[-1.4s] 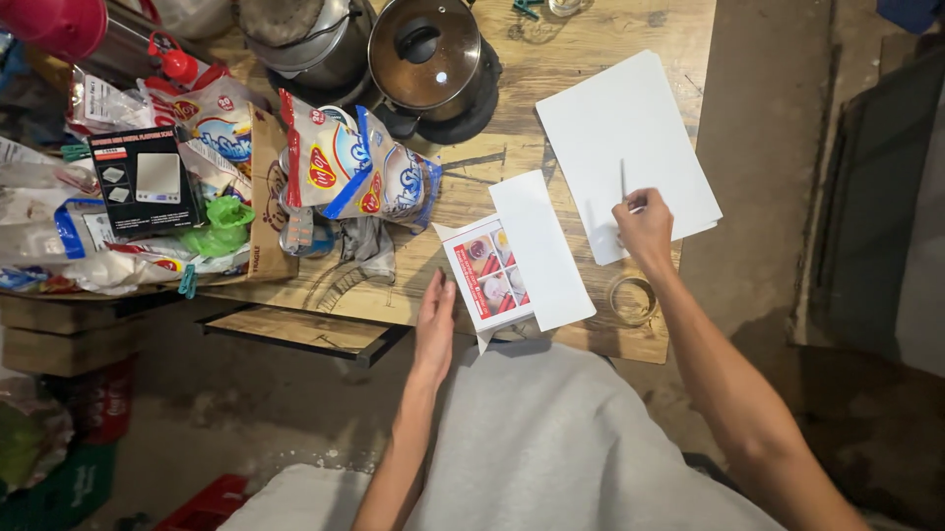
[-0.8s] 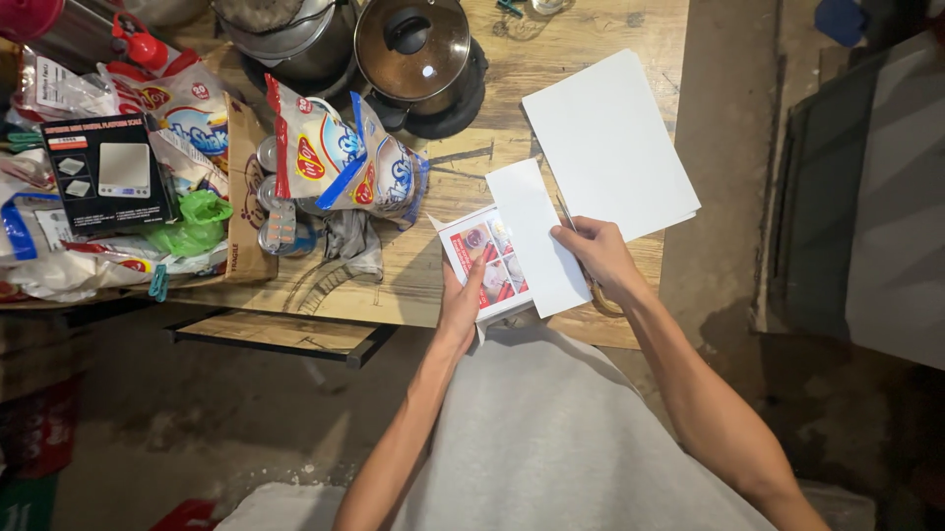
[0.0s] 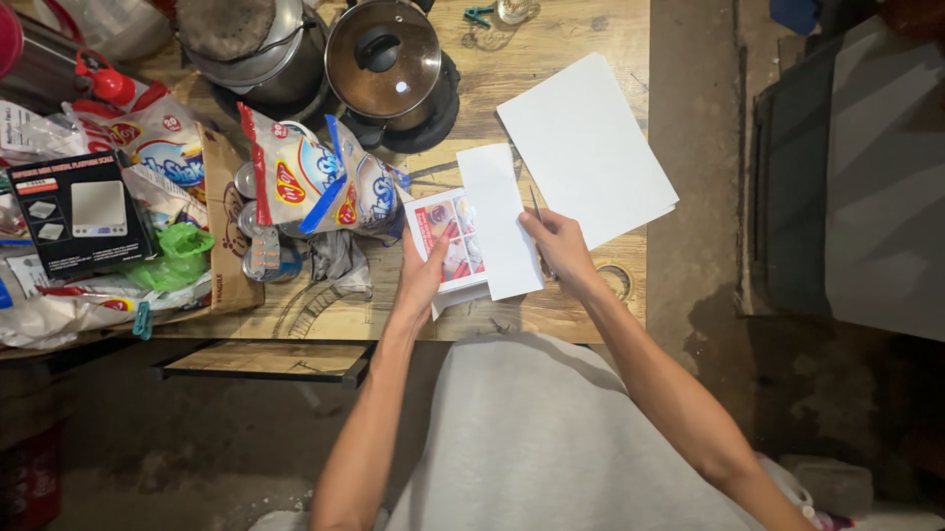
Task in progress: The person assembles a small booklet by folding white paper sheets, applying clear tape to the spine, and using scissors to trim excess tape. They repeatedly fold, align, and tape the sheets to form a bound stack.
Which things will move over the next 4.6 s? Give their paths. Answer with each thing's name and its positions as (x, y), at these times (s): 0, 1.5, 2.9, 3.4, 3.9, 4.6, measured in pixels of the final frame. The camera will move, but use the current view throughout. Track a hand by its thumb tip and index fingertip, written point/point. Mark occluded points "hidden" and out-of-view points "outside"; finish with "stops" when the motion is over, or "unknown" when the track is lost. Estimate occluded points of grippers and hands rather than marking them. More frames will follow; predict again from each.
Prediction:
small metal scissors: (539, 224) (562, 304) stops
white paper sheet: (586, 150) (586, 150) (626, 122) (601, 196) (565, 303) (461, 265)
left hand: (445, 238)/(425, 211) (460, 243)/(436, 218) (427, 278)/(389, 252) (537, 276)/(478, 181) (373, 344)/(406, 285) (376, 310)/(382, 300)
right hand: (526, 217)/(519, 223) (612, 242)/(616, 238) (708, 146)/(711, 139) unknown

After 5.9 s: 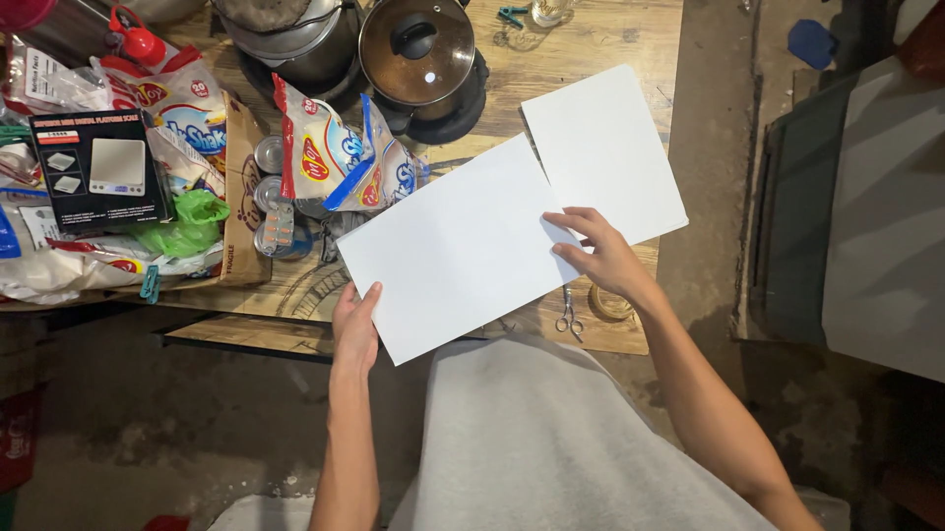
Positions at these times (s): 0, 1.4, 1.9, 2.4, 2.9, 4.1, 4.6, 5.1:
white paper sheet: (459, 249) (491, 225) (493, 226) (486, 230) (490, 231) (491, 236) (497, 232) (502, 228)
left hand: (377, 285)/(375, 274) (477, 250)/(433, 220) (482, 252)/(487, 214) (530, 219)/(534, 176) (528, 245)/(524, 198) (503, 258)/(497, 212) (536, 239)/(532, 193) (546, 232)/(542, 185)
right hand: (555, 248)/(546, 216) (549, 246)/(541, 214) (550, 244)/(541, 213) (550, 247)/(541, 215) (572, 248)/(564, 227) (611, 236)/(600, 246) (606, 234)/(598, 228) (578, 205)/(573, 188)

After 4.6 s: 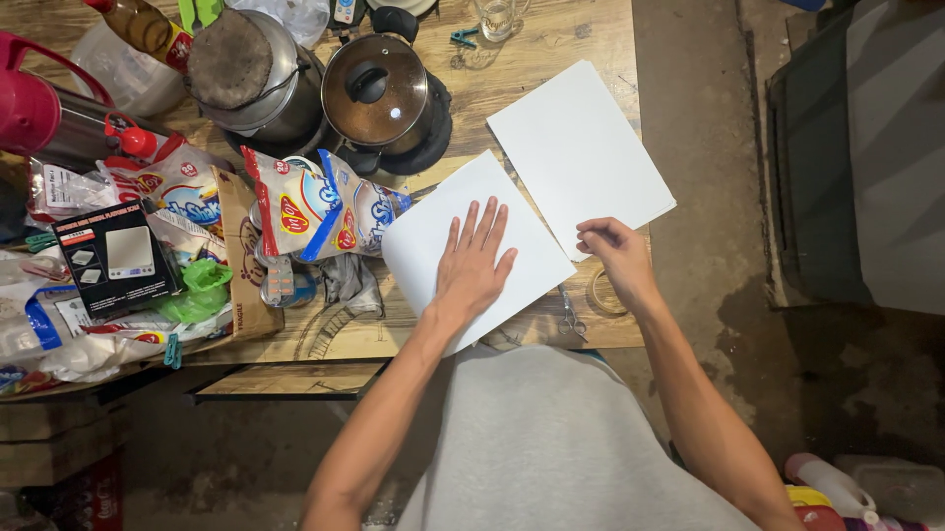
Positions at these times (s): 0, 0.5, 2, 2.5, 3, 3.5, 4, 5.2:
white paper sheet: (474, 251) (477, 247) (464, 259) (461, 254) (455, 259) (457, 260) (453, 260) (460, 255)
left hand: (513, 252)/(502, 208) (522, 243)/(511, 198) (513, 248)/(502, 204) (514, 244)/(501, 202) (508, 229)/(513, 203) stops
right hand: (586, 235)/(579, 230) (549, 212)/(543, 195) (514, 201)/(492, 180) (513, 197)/(492, 179) (511, 205)/(499, 199) (532, 227)/(529, 224) (528, 239)/(534, 237) (543, 231)/(541, 226)

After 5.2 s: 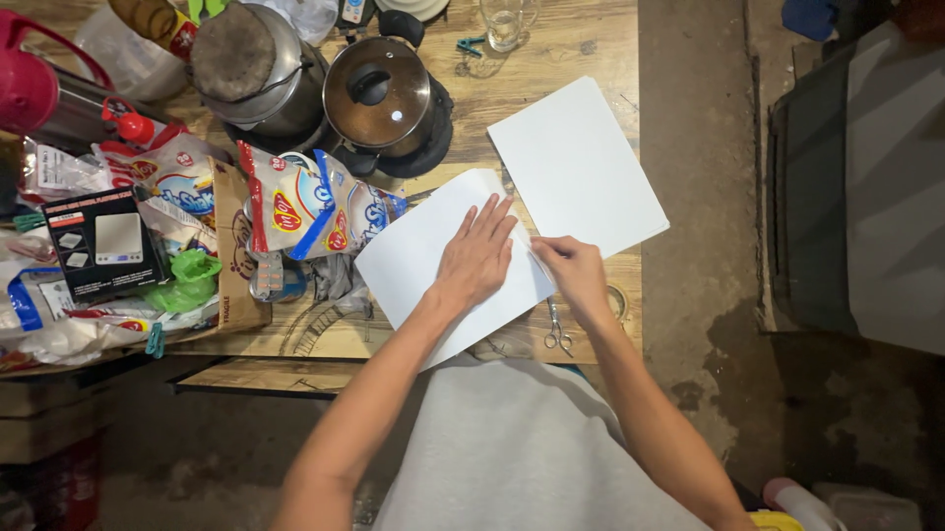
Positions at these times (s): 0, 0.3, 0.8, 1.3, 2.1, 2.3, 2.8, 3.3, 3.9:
left hand: (508, 245)/(511, 218) (505, 246)/(509, 209) (503, 251)/(504, 217) (501, 251)/(503, 220) (505, 258)/(506, 225) (509, 258)/(510, 223) (488, 279)/(472, 245) (446, 282)/(409, 260) (425, 274)/(420, 261)
right hand: (539, 248)/(538, 242) (521, 225)/(514, 227) (496, 198)/(498, 201) (479, 181)/(489, 183) (495, 158)/(495, 158) (530, 227)/(526, 221) (531, 258)/(530, 237) (530, 257)/(528, 238) (520, 263)/(515, 239)

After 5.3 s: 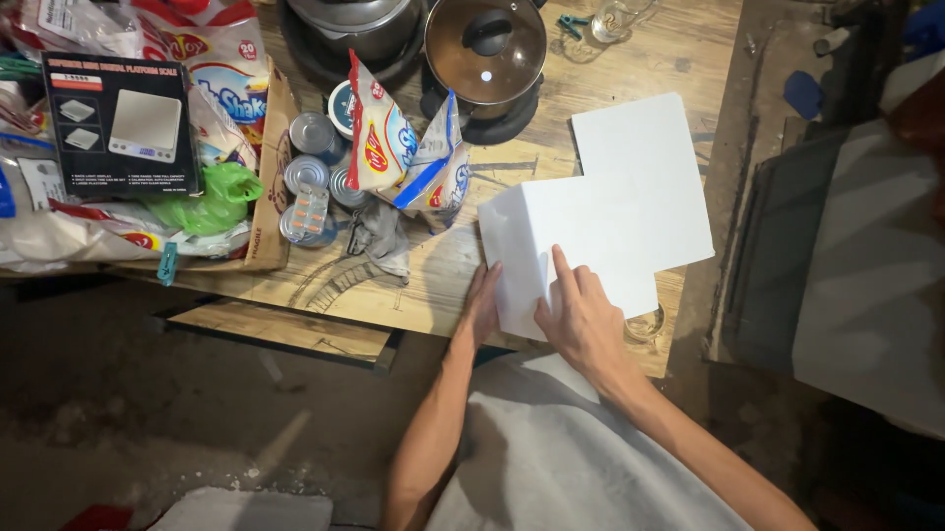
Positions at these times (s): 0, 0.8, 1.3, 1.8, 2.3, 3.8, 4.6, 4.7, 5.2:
roll of clear tape: (644, 320) (644, 320) (644, 320) (644, 320) (644, 320) (629, 322) (545, 282) (541, 283) (530, 278)
white paper sheet: (565, 254) (554, 262) (558, 259) (561, 262) (552, 260) (555, 256) (551, 261) stops
left hand: (495, 265)/(499, 259) (483, 276)/(491, 273) (492, 274)/(511, 264) (485, 276)/(497, 266) (508, 278)/(481, 253) (532, 271)/(527, 244) (516, 279)/(521, 244) (513, 280)/(516, 242) (495, 275)/(507, 240)
right hand: (540, 307)/(557, 248) (511, 319)/(516, 258) (514, 324)/(520, 264) (513, 327)/(527, 268) (618, 264)/(625, 240) (652, 331)/(659, 333) (577, 283)/(585, 285) (571, 286)/(582, 290) (625, 296)/(623, 304)

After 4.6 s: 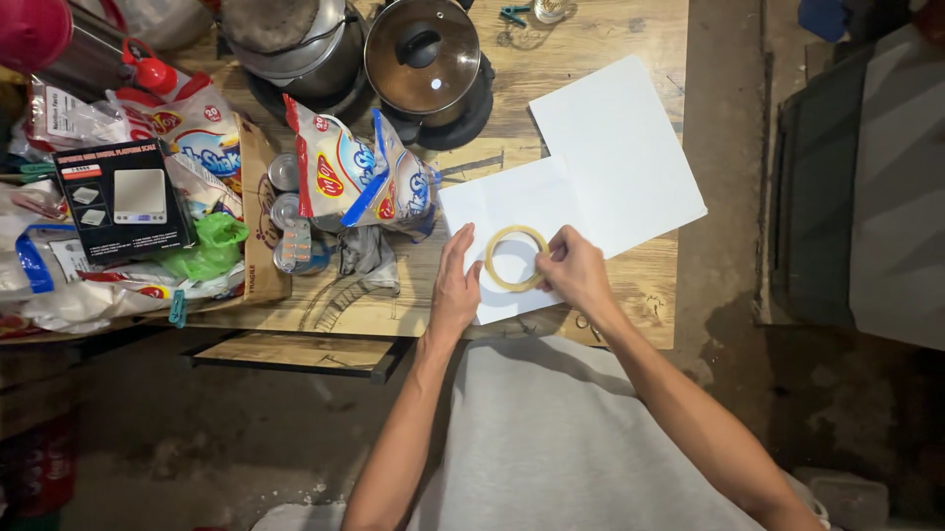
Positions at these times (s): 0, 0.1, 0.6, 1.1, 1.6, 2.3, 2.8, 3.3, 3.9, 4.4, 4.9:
small metal scissors: (585, 323) (585, 323) (585, 323) (587, 310) (595, 304) (659, 252) (535, 186) (510, 176) (501, 181) (564, 206) (536, 215)
roll of clear tape: (517, 258) (512, 260) (504, 256) (504, 256) (504, 256) (513, 250) (499, 250) (490, 245) (488, 255) (475, 251) (476, 252)
left hand: (478, 261)/(472, 226) (477, 262)/(468, 224) (460, 260)/(462, 224) (470, 256)/(479, 225) (488, 259)/(495, 230) (555, 268)/(496, 209) (529, 263)/(474, 202) (514, 257)/(469, 197) (505, 260)/(494, 195) (481, 256)/(483, 191) (481, 261)/(486, 193)
right hand: (539, 254)/(550, 254) (533, 257)/(546, 259) (597, 258)/(600, 266) (585, 316)/(597, 318) (594, 312)/(601, 312) (648, 279)/(641, 271) (531, 209)/(535, 178) (503, 198)/(509, 170) (499, 186)/(512, 162) (575, 232)/(552, 210) (573, 238)/(541, 224)

